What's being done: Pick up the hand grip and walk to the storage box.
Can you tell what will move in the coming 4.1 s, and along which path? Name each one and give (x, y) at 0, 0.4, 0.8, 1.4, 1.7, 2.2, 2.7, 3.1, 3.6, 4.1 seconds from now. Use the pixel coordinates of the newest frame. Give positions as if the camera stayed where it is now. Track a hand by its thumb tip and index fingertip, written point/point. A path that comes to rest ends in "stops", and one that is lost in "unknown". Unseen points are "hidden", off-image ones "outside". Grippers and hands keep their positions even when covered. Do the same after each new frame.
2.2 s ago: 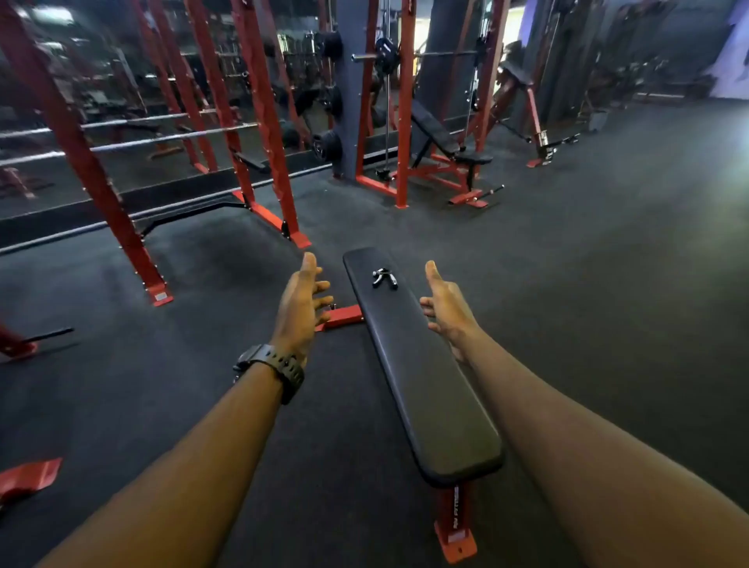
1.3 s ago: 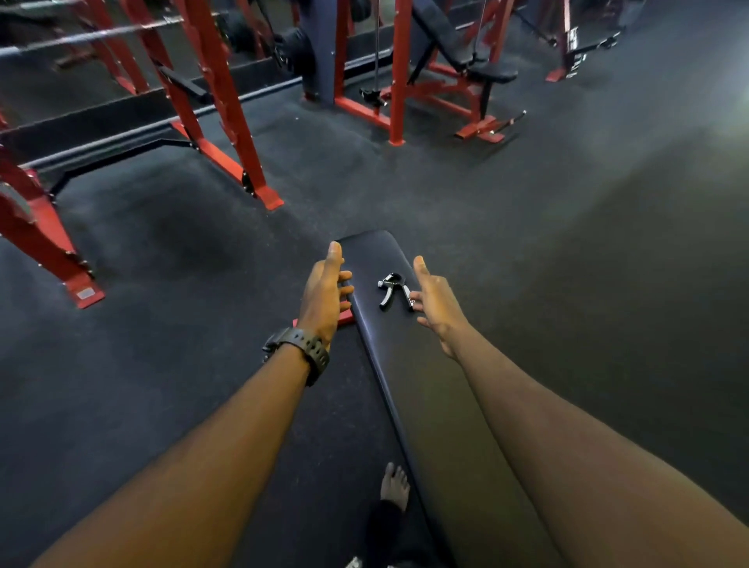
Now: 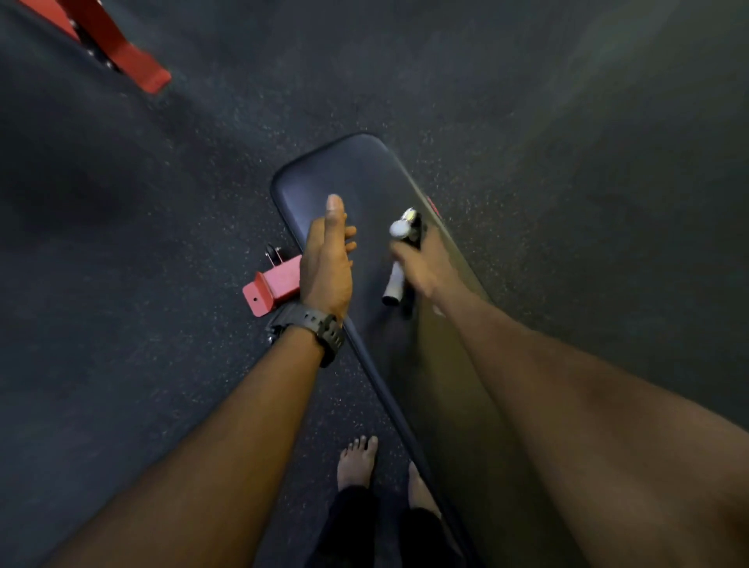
black and grey hand grip: (404, 252) outside hidden hidden hidden hidden hidden hidden hidden hidden
right hand: (390, 244)/(412, 227) outside unknown

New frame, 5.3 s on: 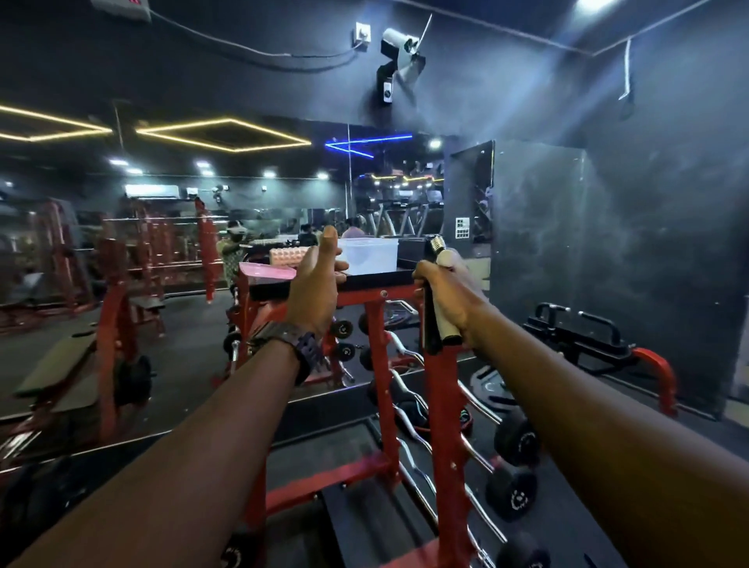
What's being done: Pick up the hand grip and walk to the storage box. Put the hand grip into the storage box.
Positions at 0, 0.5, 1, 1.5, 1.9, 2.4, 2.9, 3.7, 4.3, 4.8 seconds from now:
black and grey hand grip: (438, 292) (390, 236) (381, 200) (364, 224) (351, 254) (351, 254) (368, 245) (376, 246) stops
left hand: (331, 226)/(349, 246) (347, 204)/(352, 218) (360, 175)/(362, 190) (362, 190)/(359, 209) (353, 199)/(350, 218) (353, 199)/(351, 216) (360, 197)/(355, 217) (357, 189)/(354, 205) (322, 207)/(314, 228) (322, 246)/(317, 256)
right hand: (412, 268)/(415, 267) (382, 226)/(379, 228) (369, 190)/(371, 191) (356, 225)/(351, 216) (354, 260)/(344, 255) (356, 255)/(346, 252) (352, 241)/(365, 252) (364, 205)/(369, 216) (318, 229)/(319, 231) (327, 282)/(326, 277)

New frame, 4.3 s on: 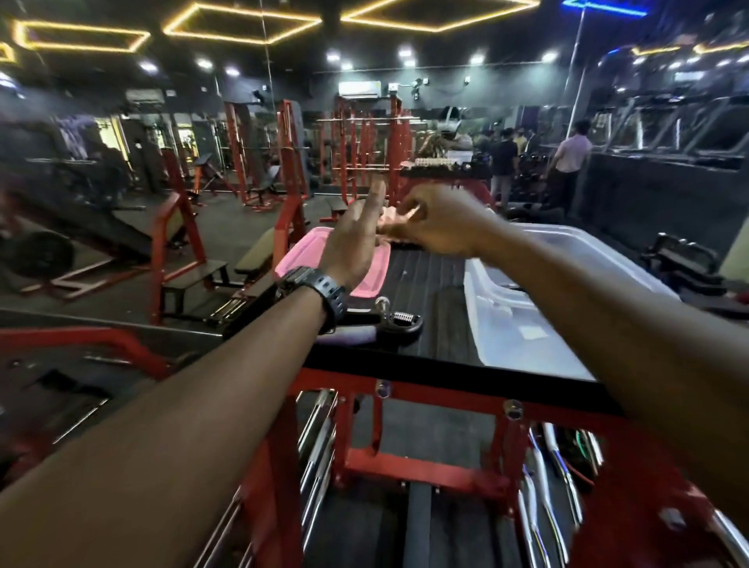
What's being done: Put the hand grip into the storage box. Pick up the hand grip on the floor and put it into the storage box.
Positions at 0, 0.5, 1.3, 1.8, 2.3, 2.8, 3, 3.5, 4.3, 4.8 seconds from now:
black and grey hand grip: (377, 328) (371, 330) (547, 164) (541, 250) (536, 241) (528, 249) (507, 263) (509, 285) (532, 286) (532, 286)
left hand: (384, 175)/(389, 212) (387, 265)/(386, 273) (560, 142)/(563, 111) (534, 239)/(557, 204) (524, 228)/(541, 200) (491, 247)/(507, 236) (485, 244)/(501, 246) (476, 234)/(500, 236) (569, 124)/(561, 170) outside
right hand: (379, 228)/(395, 222) (387, 342)/(397, 322) (537, 94)/(569, 101) (556, 206)/(557, 209) (565, 227)/(559, 226) (533, 237)/(526, 235) (511, 252)/(505, 248) (515, 286)/(500, 280) (659, 116)/(630, 159) outside

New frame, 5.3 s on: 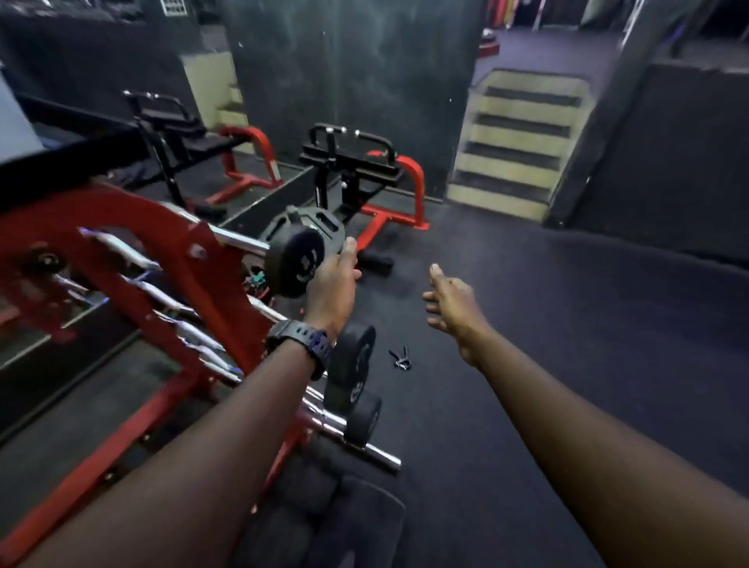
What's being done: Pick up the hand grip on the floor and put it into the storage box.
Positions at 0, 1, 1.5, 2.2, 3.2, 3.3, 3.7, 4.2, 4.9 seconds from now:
black hand grip: (400, 360) (400, 360) (400, 360) (400, 360) (403, 303) (402, 278) (409, 193) (409, 128) (179, 115)
left hand: (357, 241)/(369, 271) (442, 315)/(452, 330) (423, 272)/(430, 287) (398, 314)/(405, 322) (390, 286)/(390, 288) (394, 264)/(392, 264) (402, 177)/(398, 173) (387, 96)/(367, 100) (31, 42)/outside
right hand: (434, 272)/(429, 295) (509, 332)/(504, 346) (466, 285)/(464, 298) (416, 328)/(421, 331) (403, 286)/(402, 285) (402, 259)/(401, 258) (401, 167)/(399, 169) (377, 81)/(365, 81) outside

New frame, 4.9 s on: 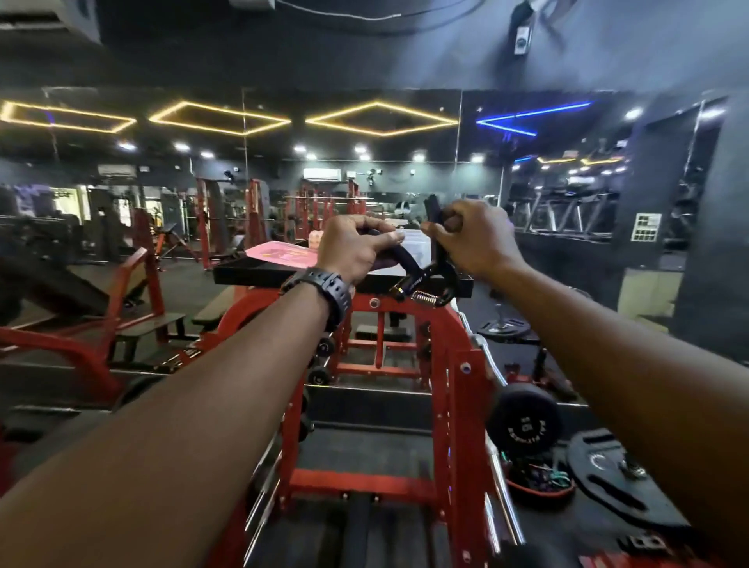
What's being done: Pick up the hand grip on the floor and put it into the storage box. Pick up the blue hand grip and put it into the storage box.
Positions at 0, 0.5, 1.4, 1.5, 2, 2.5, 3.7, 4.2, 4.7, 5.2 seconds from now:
black hand grip: (423, 267) (391, 210) (402, 255) (403, 258) (393, 266) (398, 278) stops
clear plastic storage box: (396, 251) (396, 251) (396, 251) (396, 251) (396, 251) (396, 251) (396, 251) (369, 240) (356, 237) (352, 243)
left hand: (402, 239)/(394, 237) (373, 191)/(364, 193) (375, 244)/(382, 247) (375, 246)/(379, 251) (374, 246)/(381, 246) (368, 262)/(390, 253) (381, 229)/(384, 229) (323, 232)/(330, 226) (304, 233)/(306, 238) (334, 223)/(323, 220)
right hand: (424, 224)/(437, 228) (390, 185)/(400, 195) (387, 247)/(395, 253) (388, 253)/(395, 257) (384, 263)/(396, 265) (393, 271)/(391, 271) (418, 240)/(441, 241) (419, 238)/(429, 241) (397, 237)/(404, 240) (397, 238)/(409, 241)

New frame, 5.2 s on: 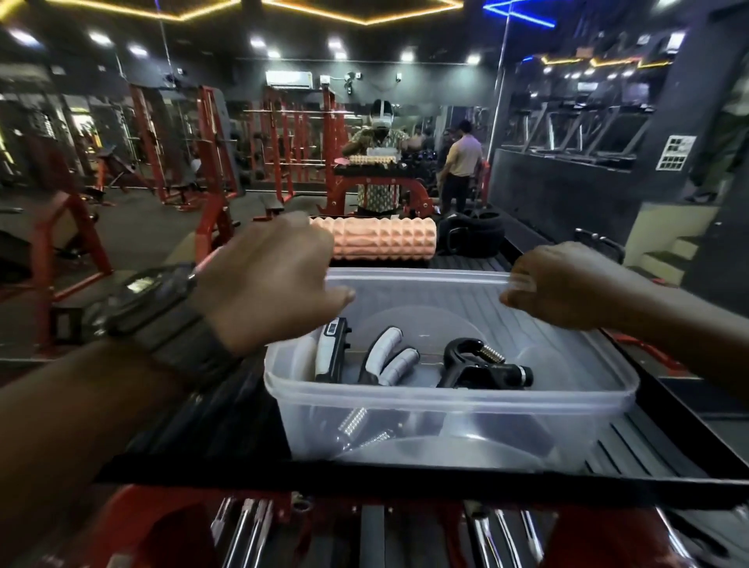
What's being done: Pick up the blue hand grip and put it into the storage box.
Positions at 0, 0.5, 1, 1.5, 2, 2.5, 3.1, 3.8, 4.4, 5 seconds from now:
left hand: (360, 288)/(327, 267) (424, 271)/(423, 272) (174, 112)/(198, 177) unknown
right hand: (499, 295)/(523, 299) (439, 270)/(430, 275) (228, 66)/(217, 142) unknown

